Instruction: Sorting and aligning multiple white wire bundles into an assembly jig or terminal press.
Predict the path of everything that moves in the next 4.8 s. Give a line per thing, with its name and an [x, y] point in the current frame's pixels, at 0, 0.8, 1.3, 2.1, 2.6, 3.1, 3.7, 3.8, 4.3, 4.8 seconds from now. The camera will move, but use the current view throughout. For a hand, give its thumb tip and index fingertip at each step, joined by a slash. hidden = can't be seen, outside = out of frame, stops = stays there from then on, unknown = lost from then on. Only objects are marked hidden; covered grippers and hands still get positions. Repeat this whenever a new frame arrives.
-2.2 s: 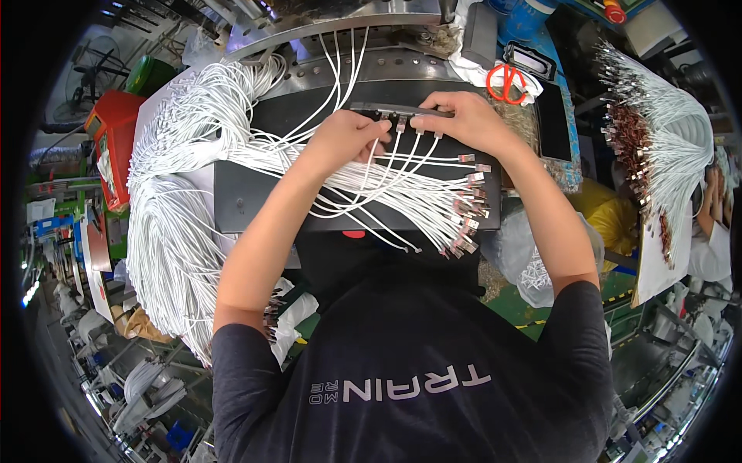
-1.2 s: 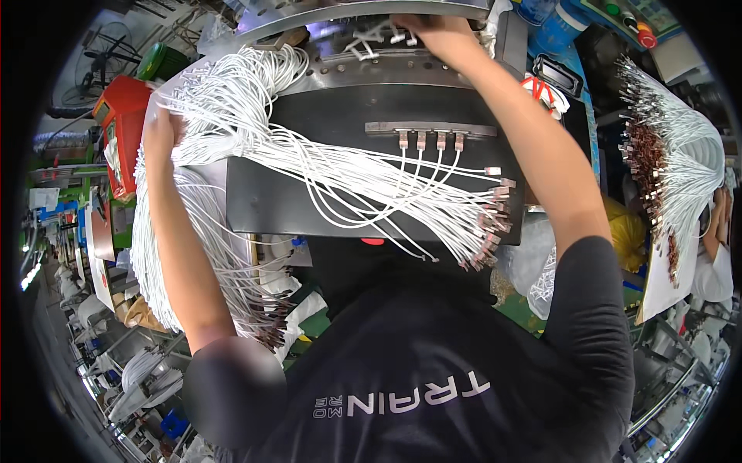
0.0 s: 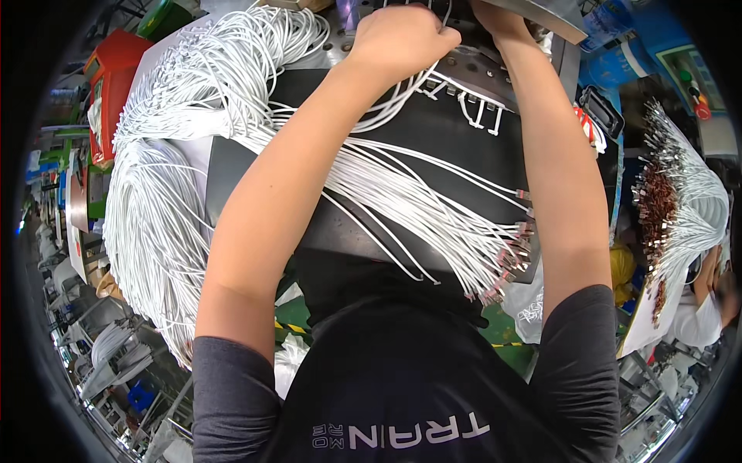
white plastic runner: [466, 102] [466, 102] [466, 102] [466, 102] [466, 102] [601, 273] hidden hidden hidden hidden
bunch of four white cables: [400, 93] [413, 81] [431, 79] stops
bunch of four white cables: hidden hidden hidden hidden hidden hidden [435, 162] [447, 110] [394, 115] [428, 139]
large white cable bundle with plugs: [417, 208] [417, 208] [417, 208] [417, 208] [417, 208] [412, 192] [451, 229] stops
left hand: [429, 42]/[427, 30] [404, 19]/outside [301, 247]/[314, 251] [281, 232]/[289, 228] [384, 264]/[383, 225] [349, 171]/[352, 132] [430, 189]/[433, 161] [399, 129]/[409, 113] [322, 116]/[313, 125] [427, 145]/[411, 140]
right hand: outside [461, 28]/[456, 10] [498, 290]/[496, 285] [463, 292]/[477, 261] [551, 219]/[547, 203] [605, 279]/[599, 275] [450, 209]/[471, 128] [477, 155]/[486, 92] [459, 148]/[461, 133] [463, 168]/[458, 155]

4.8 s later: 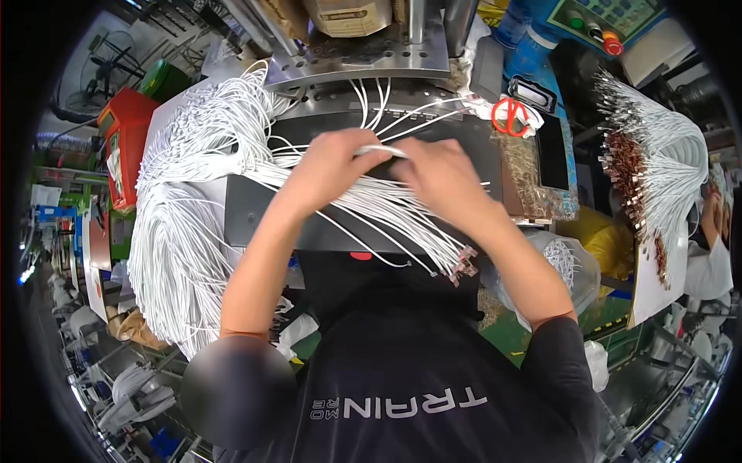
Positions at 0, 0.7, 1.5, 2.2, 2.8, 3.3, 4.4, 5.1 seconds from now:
metal jig bar with four slots: [417, 111] [417, 111] [413, 112] [413, 118] [412, 120] [411, 122] [420, 127] [411, 140]
bunch of four white cables: [380, 150] [388, 162] [388, 149] [395, 162] [396, 166] [391, 165] [391, 177] [406, 190]
left hand: [379, 154]/[370, 155] [374, 136]/[353, 150] [400, 124]/[409, 133] [419, 146]/[418, 157] [420, 146]/[420, 156] [414, 143]/[414, 154] [396, 136]/[401, 156] [361, 70]/[378, 84]
right hand: [411, 166]/[407, 158] [429, 173]/[423, 159] [432, 127]/[430, 103] [436, 120]/[420, 114] [437, 119]/[421, 117] [428, 135]/[421, 125] [428, 146]/[426, 133] [408, 33]/[404, 22]

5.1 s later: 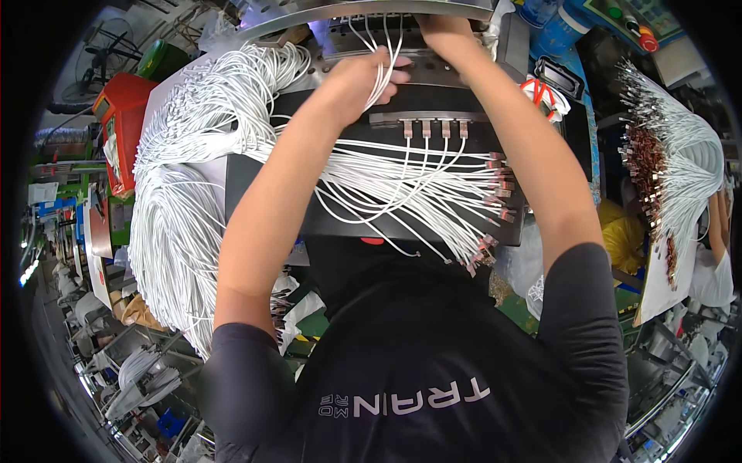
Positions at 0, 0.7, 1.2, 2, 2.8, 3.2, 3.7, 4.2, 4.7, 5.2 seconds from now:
white plastic runner: hidden [382, 50] [419, 102] [419, 102] [419, 102] [419, 102] [419, 102] [419, 102] [419, 102] [589, 262]
bunch of four white cables: [383, 67] [171, 116] hidden hidden hidden hidden hidden hidden hidden hidden
bunch of four white cables: [423, 171] [423, 171] [422, 152] [383, 91] [378, 81] stops
large white cable bundle with plugs: [400, 191] [400, 191] [400, 191] [400, 191] [400, 191] [400, 191] [400, 191] [400, 191] [360, 173] [404, 176]
left hand: [373, 41]/[392, 57] [165, 106]/[166, 121] [431, 185]/[429, 172] [393, 47]/[382, 53] [357, 42]/[344, 33] [302, 248]/[321, 259] [309, 228]/[323, 233] [317, 220]/[333, 226] [442, 226]/[440, 171] [333, 158]/[332, 133]
right hand: [424, 4]/outside [411, 24]/[415, 21] [471, 121]/[467, 105] [413, 4]/[413, 1] [409, 45]/[418, 29] [508, 268]/[505, 260] [503, 265]/[504, 254] [509, 239]/[507, 231] [469, 136]/[467, 111] [582, 258]/[580, 260]

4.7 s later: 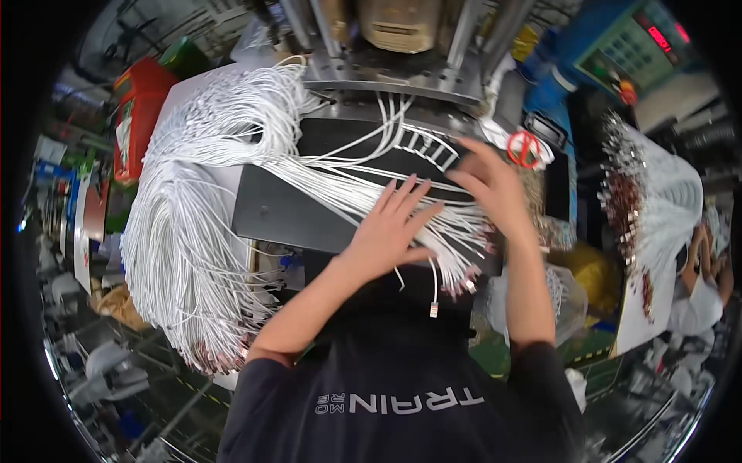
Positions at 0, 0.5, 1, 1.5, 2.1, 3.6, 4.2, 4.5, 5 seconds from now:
metal jig bar with four slots: [438, 131] [438, 131] [438, 131] [438, 131] [438, 131] [431, 137] [426, 138] [435, 136] [433, 146]
white plastic runner: [427, 146] [565, 298] hidden hidden hidden hidden hidden hidden hidden
bunch of four white cables: hidden hidden [429, 188] [383, 157] [397, 154] [403, 170] [412, 180] [408, 183] [409, 184]
large white cable bundle with plugs: [371, 197] [409, 207] [435, 223] stops
left hand: [433, 253]/[437, 205] [344, 183]/[345, 160] [409, 196]/[395, 186] [354, 162]/[351, 161] [358, 154]/[358, 157] [425, 151]/[427, 159] [440, 164]/[440, 173] [433, 170]/[426, 179] [435, 175]/[425, 182]
right hand: [463, 176]/[464, 155] [559, 296]/[557, 297] [486, 221]/[502, 196] [419, 180]/[422, 161] [458, 177]/[455, 169] [451, 156]/[447, 129] [448, 150]/[438, 144] [450, 153]/[443, 144] [442, 164]/[441, 153]

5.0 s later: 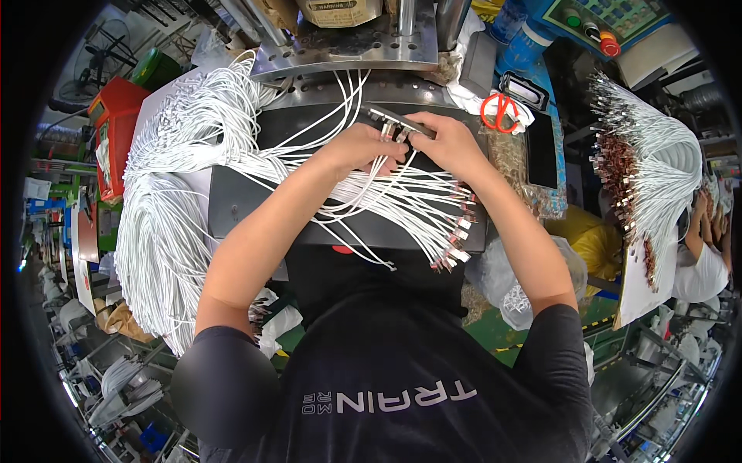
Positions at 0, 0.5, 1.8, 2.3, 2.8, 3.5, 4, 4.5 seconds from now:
metal jig bar with four slots: [401, 122] [405, 113] [397, 128] [403, 138] [403, 138] [382, 118] hidden hidden
white plastic runner: hidden hidden hidden hidden [360, 59] [395, 113] stops
bunch of four white cables: [350, 102] [350, 102] [350, 102] [347, 78] [143, 95] hidden hidden hidden
bunch of four white cables: [380, 164] [379, 159] [385, 174] [385, 183] [385, 183] [380, 156] [359, 60] [362, 107]
left hand: [404, 151]/[396, 160] [388, 135]/[389, 147] [378, 140]/[370, 152] [350, 75]/[363, 88] [159, 99]/[171, 104] [389, 190]/[383, 185] [378, 78]/[365, 83] [371, 67]/[366, 69]
right hand: [411, 140]/[410, 128] [412, 131]/[417, 121] [417, 145]/[420, 136] [393, 7]/[397, 3] [382, 29]/[392, 24] [427, 128]/[426, 118] [392, 11]/[397, 10] [404, 9]/[407, 6]

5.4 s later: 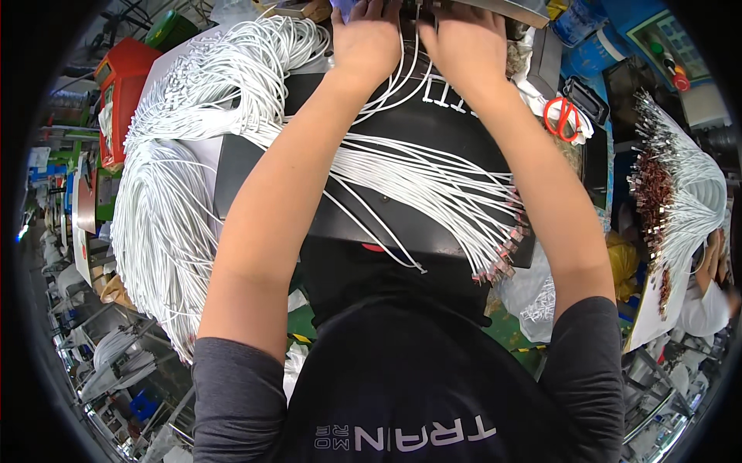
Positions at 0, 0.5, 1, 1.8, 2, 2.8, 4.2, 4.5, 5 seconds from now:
white plastic runner: [446, 95] [446, 95] [446, 95] [446, 95] [446, 95] [634, 297] hidden hidden hidden
bunch of four white cables: hidden hidden hidden hidden hidden hidden [428, 118] [456, 193] [434, 138]
left hand: [395, 22]/outside [338, 186]/[346, 202] [304, 228]/[317, 232] [315, 221]/[336, 228] [341, 244]/[340, 239] [324, 167]/[341, 122] [404, 107]/[383, 114] [444, 196]/[433, 213] [464, 124]/[469, 134]
right hand: [428, 20]/[438, 3] [602, 186]/[593, 178] [484, 276]/[488, 257] [459, 261]/[451, 247] [426, 285]/[415, 270] [631, 294]/[628, 287] [485, 140]/[478, 115] [487, 161]/[482, 148] [482, 101]/[475, 80]

